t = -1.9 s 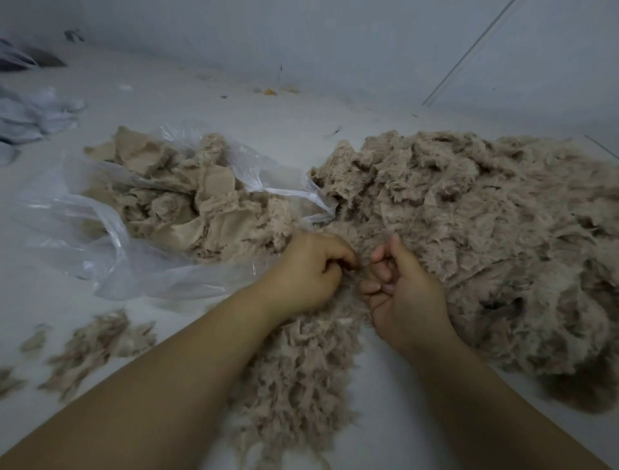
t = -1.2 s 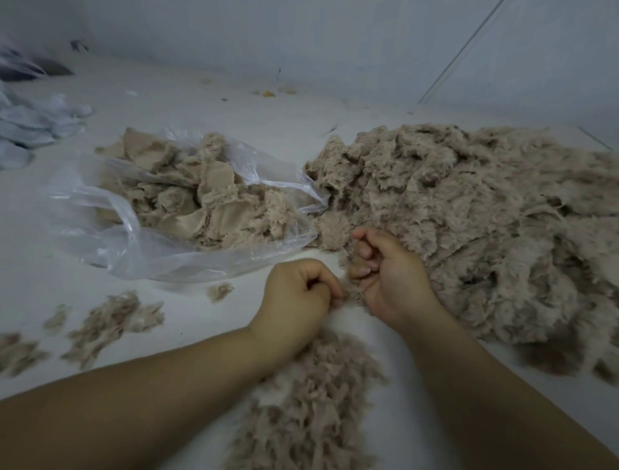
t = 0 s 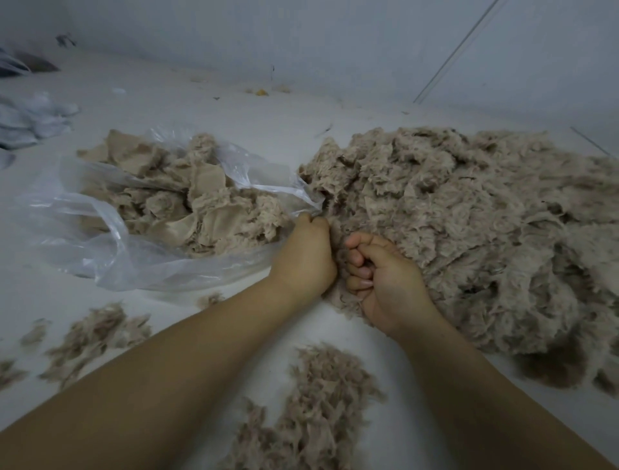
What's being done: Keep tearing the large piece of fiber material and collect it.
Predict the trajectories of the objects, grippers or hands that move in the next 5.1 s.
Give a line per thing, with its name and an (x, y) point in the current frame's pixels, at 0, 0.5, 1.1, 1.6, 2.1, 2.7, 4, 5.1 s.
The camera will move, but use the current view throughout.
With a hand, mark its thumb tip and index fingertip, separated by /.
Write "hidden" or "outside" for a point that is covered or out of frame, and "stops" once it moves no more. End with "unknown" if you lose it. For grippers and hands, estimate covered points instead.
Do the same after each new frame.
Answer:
small beige fiber piece: (334, 233) (309, 230) (341, 232) (351, 232) (346, 241) (333, 255) (327, 238) (245, 202)
round beige fiber piece: hidden (305, 231) (313, 237) hidden hidden hidden hidden (293, 259)
left hand: (322, 251)/(326, 242) (293, 243)/(287, 251) (300, 215)/(293, 231) (311, 223)/(313, 214) (329, 242)/(332, 245) (321, 231)/(323, 235) (312, 224)/(316, 242) (237, 220)/(240, 218)
right hand: (354, 253)/(348, 244) (351, 254)/(340, 244) (343, 240)/(346, 253) (354, 240)/(351, 252) (339, 237)/(340, 252) (335, 250)/(338, 260) (323, 255)/(317, 245) (333, 248)/(327, 261)

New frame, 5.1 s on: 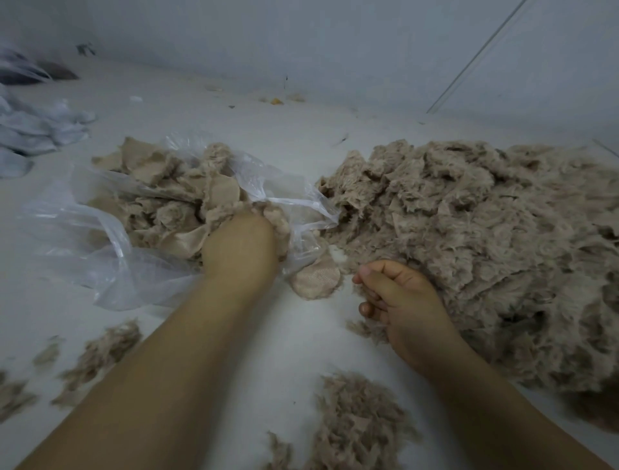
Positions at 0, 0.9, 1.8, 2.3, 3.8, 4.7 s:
round beige fiber piece: (316, 277) (364, 273) (350, 272) (356, 279) (353, 268) (350, 272)
left hand: (256, 234)/(259, 231) (345, 273)/(366, 276) (325, 244)/(330, 259) (355, 269)/(336, 271) (340, 245)/(346, 256) (319, 235)/(320, 252)
right hand: (358, 266)/(354, 281) (360, 258)/(359, 279) (363, 260)/(357, 280) (362, 258)/(344, 269) (356, 267)/(354, 279) (360, 264)/(359, 282)

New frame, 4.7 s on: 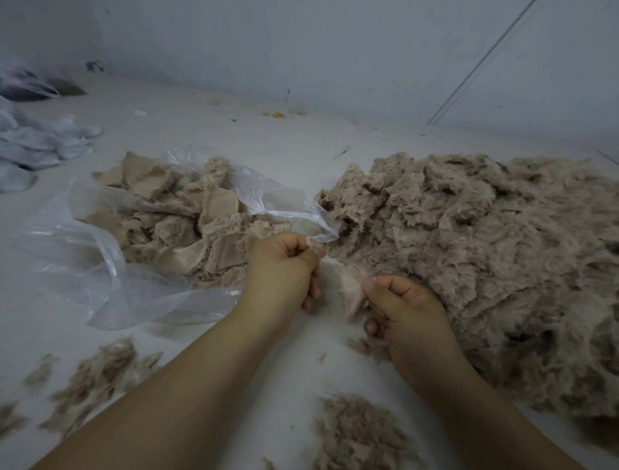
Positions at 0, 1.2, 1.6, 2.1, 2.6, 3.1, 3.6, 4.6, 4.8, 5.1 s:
round beige fiber piece: (350, 288) (364, 274) (316, 243) (251, 243) stops
left hand: (318, 249)/(320, 266) (364, 294)/(333, 308) (307, 233)/(307, 242) (328, 250)/(334, 244) (358, 267)/(370, 272) (343, 281)/(349, 246) (344, 289)/(344, 290) (357, 300)/(359, 272) (340, 287)/(323, 288) (322, 243)/(303, 264)
right hand: (361, 279)/(360, 298) (367, 273)/(370, 303) (366, 274)/(359, 296) (356, 283)/(356, 293) (369, 270)/(366, 294) (367, 280)/(373, 301) (356, 282)/(349, 290) (366, 274)/(366, 287) (369, 274)/(368, 286) (369, 274)/(364, 283)

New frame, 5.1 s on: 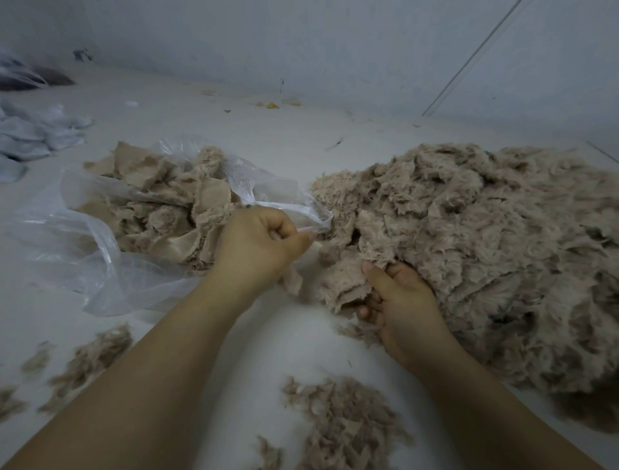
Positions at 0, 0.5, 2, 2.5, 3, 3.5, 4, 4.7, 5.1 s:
frayed beige fiber sheet: (343, 281) (343, 280) (345, 287) (268, 224) (242, 235) stops
thin beige fiber piece: hidden hidden hidden (305, 249) (312, 251) (346, 269) (340, 274) (351, 269) (347, 271)
left hand: (314, 232)/(295, 252) (328, 267)/(346, 249) (341, 258)/(342, 265) (254, 202)/(253, 215) (293, 250)/(300, 235) (339, 253)/(330, 278) (317, 268)/(336, 262) (351, 265)/(337, 266) (335, 250)/(332, 260)
right hand: (361, 262)/(356, 271) (354, 265)/(363, 282) (356, 280)/(355, 286) (349, 268)/(353, 290) (344, 275)/(347, 284) (348, 267)/(345, 283) (349, 276)/(348, 290) (354, 271)/(356, 286) (346, 273)/(341, 282)

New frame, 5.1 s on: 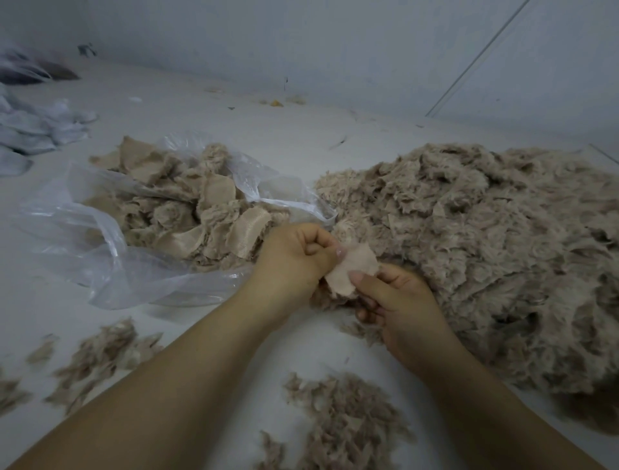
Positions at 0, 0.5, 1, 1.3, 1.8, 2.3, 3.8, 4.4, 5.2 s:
thin beige fiber piece: (351, 268) (245, 209) (251, 232) stops
oblong beige fiber piece: hidden hidden hidden (353, 271) (363, 253) (366, 276) (355, 295) (356, 279) (359, 290)
left hand: (339, 248)/(336, 257) (241, 236)/(246, 233) (339, 263)/(347, 246) (349, 265)/(358, 259) (349, 268)/(348, 262) (349, 298)/(349, 289) (334, 254)/(357, 237) (369, 283)/(368, 292) (357, 268)/(345, 272)
right hand: (350, 271)/(345, 280) (353, 269)/(350, 283) (351, 268)/(348, 280) (356, 259)/(351, 279) (355, 262)/(359, 283) (368, 249)/(358, 284) (372, 264)/(378, 297) (379, 256)/(370, 273) (357, 260)/(336, 276)

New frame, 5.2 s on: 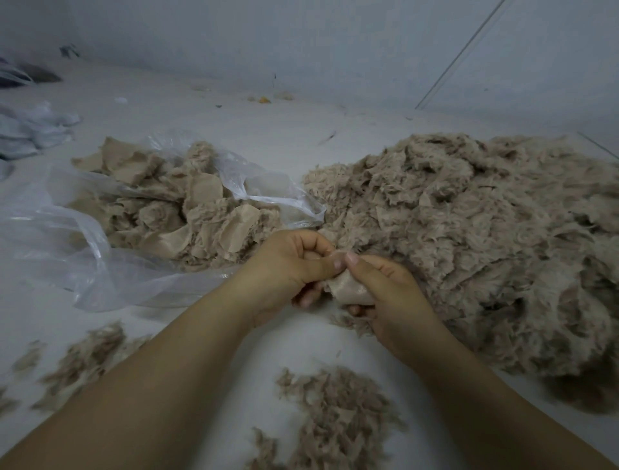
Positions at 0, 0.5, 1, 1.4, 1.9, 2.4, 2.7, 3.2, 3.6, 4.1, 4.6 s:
oblong beige fiber piece: (348, 283) (355, 273) (354, 274) (235, 210) (219, 211) stops
crumpled beige fiber piece: hidden hidden hidden (322, 264) (326, 264) (338, 264) (340, 249) (336, 252) (355, 261) (350, 259) (340, 272)
left hand: (346, 261)/(335, 265) (334, 245)/(322, 260) (352, 278)/(325, 296) (228, 210)/(237, 211) (313, 249)/(320, 219) (341, 249)/(344, 256) (336, 263)/(327, 260) (287, 249)/(294, 244) (333, 277)/(331, 272) (352, 268)/(349, 258) (336, 252)/(340, 241)
right hand: (345, 253)/(325, 270) (358, 248)/(332, 257) (358, 248)/(332, 262) (355, 250)/(330, 250) (346, 258)/(326, 252) (348, 251)/(334, 262) (355, 248)/(360, 278) (367, 244)/(373, 274) (368, 244)/(370, 271) (363, 243)/(365, 279) (343, 269)/(343, 279)

